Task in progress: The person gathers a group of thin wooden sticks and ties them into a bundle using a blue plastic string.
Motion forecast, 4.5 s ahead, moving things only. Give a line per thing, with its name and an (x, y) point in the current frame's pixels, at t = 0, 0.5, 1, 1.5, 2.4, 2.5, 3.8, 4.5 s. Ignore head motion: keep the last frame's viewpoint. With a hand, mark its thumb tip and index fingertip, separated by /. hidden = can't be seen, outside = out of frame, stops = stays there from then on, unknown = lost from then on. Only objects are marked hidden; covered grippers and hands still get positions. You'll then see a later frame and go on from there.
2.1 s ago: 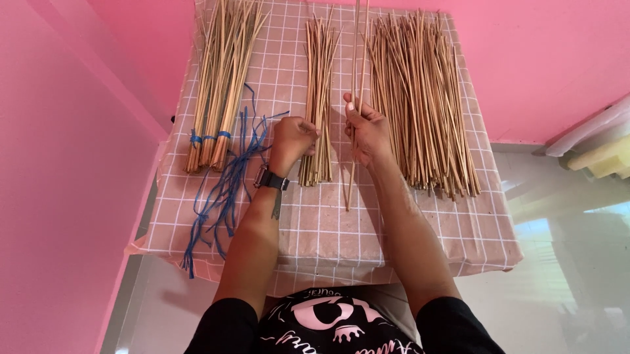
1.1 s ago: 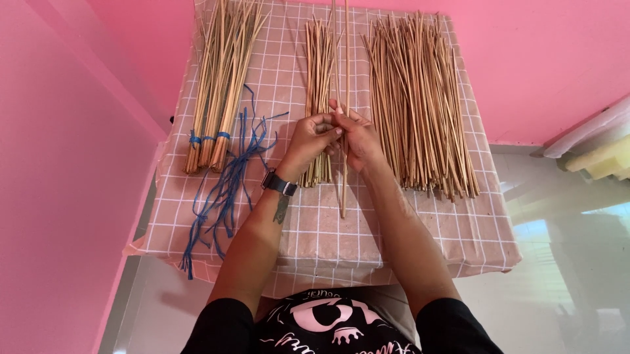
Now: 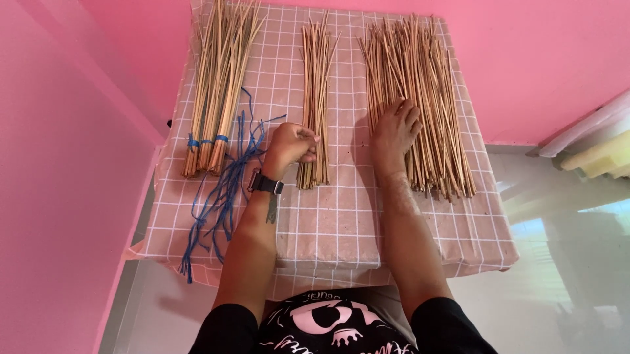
bunch of thin wooden sticks: (315, 105) (315, 105) (323, 104) (333, 105) (372, 65) (376, 61) (353, 69) (383, 65)
left hand: (317, 138)/(315, 138) (295, 124)/(301, 126) (317, 133)/(317, 129) (329, 140)/(331, 136) (325, 138)/(319, 137) (315, 139)/(316, 139) (340, 122)/(342, 121) (358, 144)/(357, 136)
right hand: (388, 126)/(403, 96) (341, 123)/(335, 123) (323, 119)/(322, 135) (324, 121)/(326, 133) (339, 105)/(346, 103) (341, 104)/(348, 102) (331, 111)/(337, 94) (340, 97)/(357, 70)

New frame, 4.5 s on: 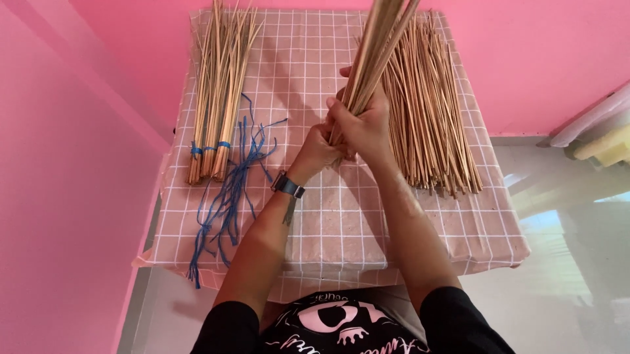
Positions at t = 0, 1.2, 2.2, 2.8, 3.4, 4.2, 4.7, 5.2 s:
bunch of thin wooden sticks: (369, 67) (349, 55) (362, 54) (372, 61) (362, 61) (355, 61) stops
left hand: (354, 145)/(352, 138) (352, 142)/(350, 140) (357, 142)/(357, 137) (357, 160)/(362, 153) (348, 150)/(354, 139) (353, 148)/(355, 138) (347, 147)/(351, 135) (345, 146)/(349, 140)
right hand: (331, 100)/(345, 73) (317, 71)/(323, 48) (321, 67)/(336, 33) (347, 65)/(341, 55) (331, 62)/(329, 51) (331, 90)/(316, 64) (314, 76)/(315, 58) (312, 84)/(311, 65)

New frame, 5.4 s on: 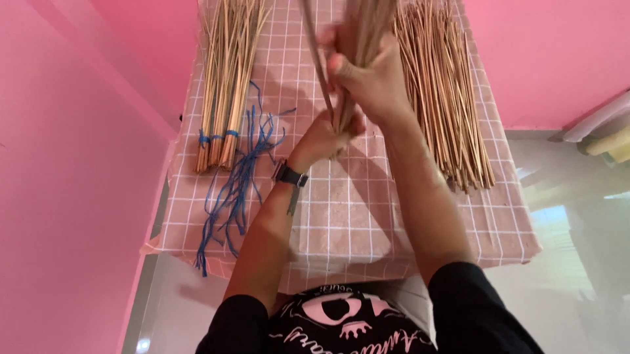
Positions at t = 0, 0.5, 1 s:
bunch of thin wooden sticks: (359, 47) (376, 50) (370, 51)
left hand: (365, 131)/(360, 130) (368, 141)/(364, 139) (372, 157)/(360, 156)
right hand: (322, 52)/(321, 44) (341, 59)/(342, 73) (335, 60)/(348, 83)

